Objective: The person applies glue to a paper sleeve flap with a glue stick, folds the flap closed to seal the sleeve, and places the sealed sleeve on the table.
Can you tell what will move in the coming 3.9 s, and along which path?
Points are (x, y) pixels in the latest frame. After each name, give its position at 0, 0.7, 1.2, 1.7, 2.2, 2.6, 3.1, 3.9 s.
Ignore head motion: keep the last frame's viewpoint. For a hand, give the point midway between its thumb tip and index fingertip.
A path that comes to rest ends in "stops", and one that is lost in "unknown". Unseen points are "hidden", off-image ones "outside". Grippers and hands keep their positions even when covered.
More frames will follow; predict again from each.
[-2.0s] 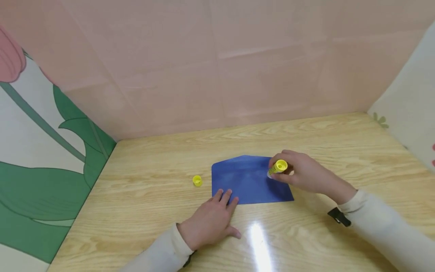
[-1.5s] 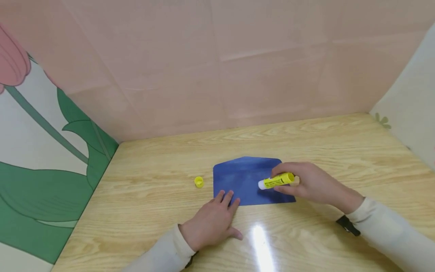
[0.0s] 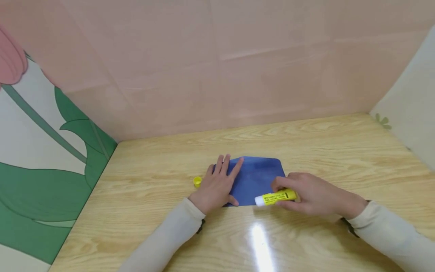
yellow glue stick: (276, 198) (276, 198) (276, 200) (275, 200) (275, 200) (274, 202) (271, 210) (270, 212)
left hand: (250, 182) (252, 182) (248, 191) (250, 191) (253, 190) (254, 189) stops
right hand: (284, 201) (284, 202) (284, 203) (283, 203) (283, 203) (282, 205) (279, 213) (279, 214)

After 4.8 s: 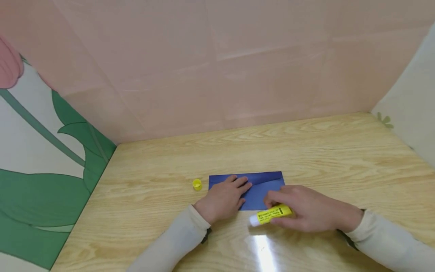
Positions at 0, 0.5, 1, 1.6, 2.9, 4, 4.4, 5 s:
yellow glue stick: (271, 215) (268, 216) (271, 216) (275, 222) (274, 224) stops
left hand: (256, 192) (258, 192) (267, 191) (268, 190) (283, 180) (271, 190) (271, 191) (276, 190)
right hand: (279, 218) (277, 218) (279, 218) (283, 224) (282, 228) (282, 229) stops

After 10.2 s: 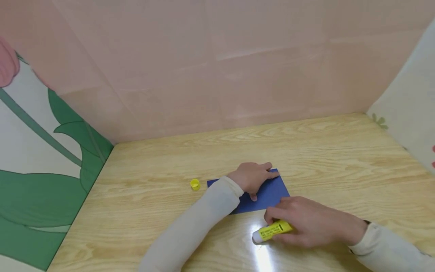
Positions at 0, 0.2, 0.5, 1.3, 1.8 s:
left hand: (277, 188) (275, 187) (272, 188) (268, 190) (260, 190)

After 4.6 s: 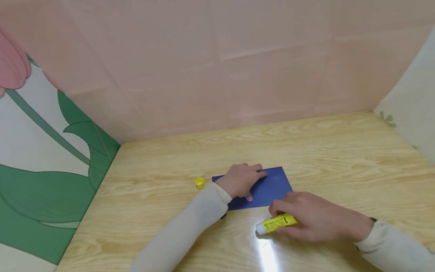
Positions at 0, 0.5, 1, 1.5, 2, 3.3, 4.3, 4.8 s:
blue paper envelope: (251, 189) (252, 189) (252, 189) (254, 191) (259, 191) stops
left hand: (269, 188) (265, 189) (250, 188) (242, 191) (248, 194) (256, 194) (263, 188) (255, 193)

